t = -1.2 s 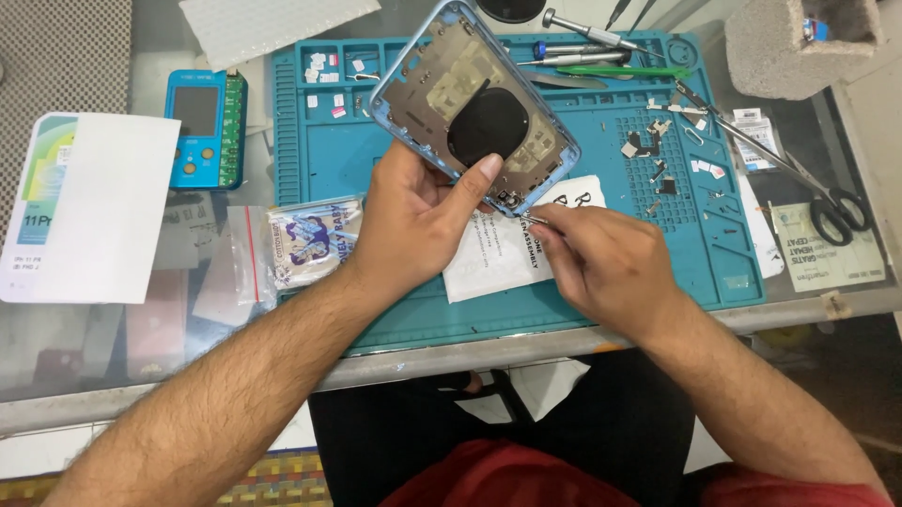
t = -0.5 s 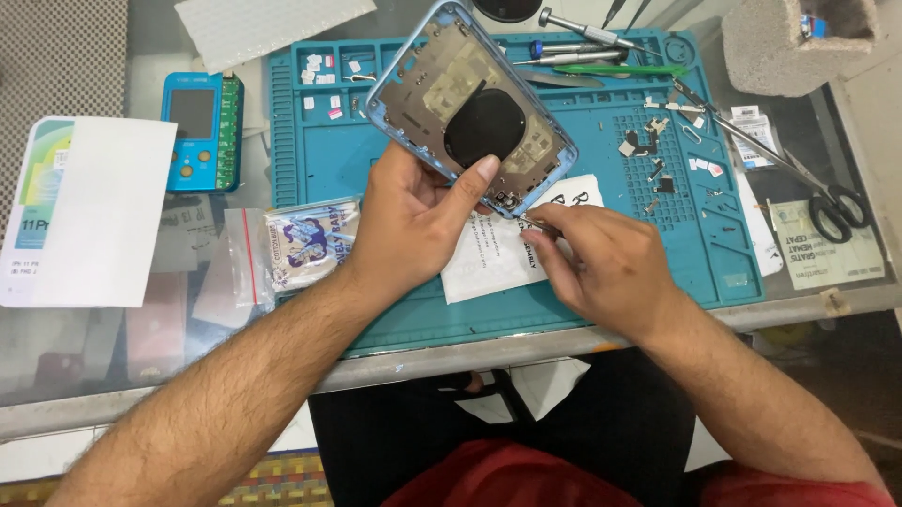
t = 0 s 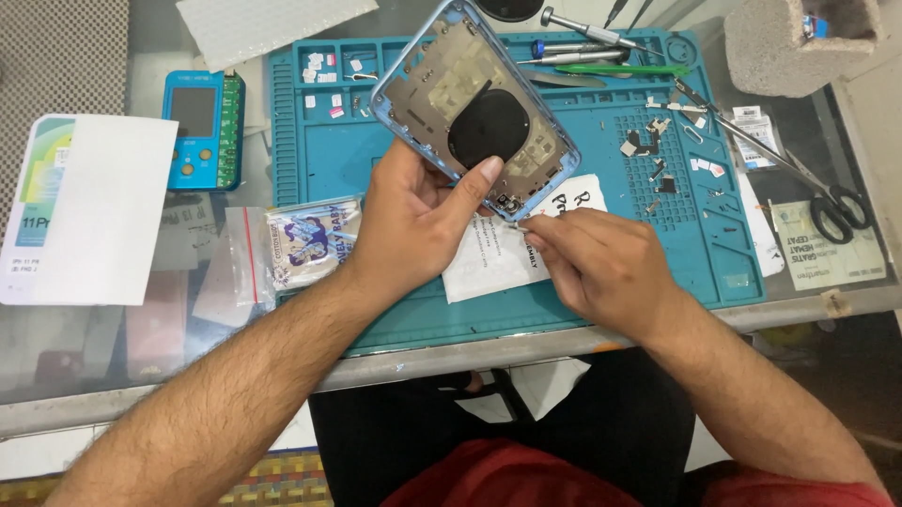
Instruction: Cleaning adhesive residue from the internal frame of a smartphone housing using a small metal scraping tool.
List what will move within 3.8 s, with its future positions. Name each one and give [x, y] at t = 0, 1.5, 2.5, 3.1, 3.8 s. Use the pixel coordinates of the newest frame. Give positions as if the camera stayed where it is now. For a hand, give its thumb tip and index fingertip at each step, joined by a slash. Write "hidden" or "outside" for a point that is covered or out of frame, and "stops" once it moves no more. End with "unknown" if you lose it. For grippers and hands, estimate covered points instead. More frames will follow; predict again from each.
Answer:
blue smartphone housing: [476, 110] [473, 118] [479, 171] [485, 194] [487, 201]
small metal scraping tool: [526, 228] hidden hidden [584, 237] [595, 249]
left hand: [489, 157]/[481, 123] [487, 168]/[473, 132] [416, 105]/[452, 150] [444, 113]/[461, 149] [443, 132]/[468, 168]
right hand: [531, 235]/[519, 232] outside outside [592, 252]/[585, 239] [605, 255]/[569, 244]

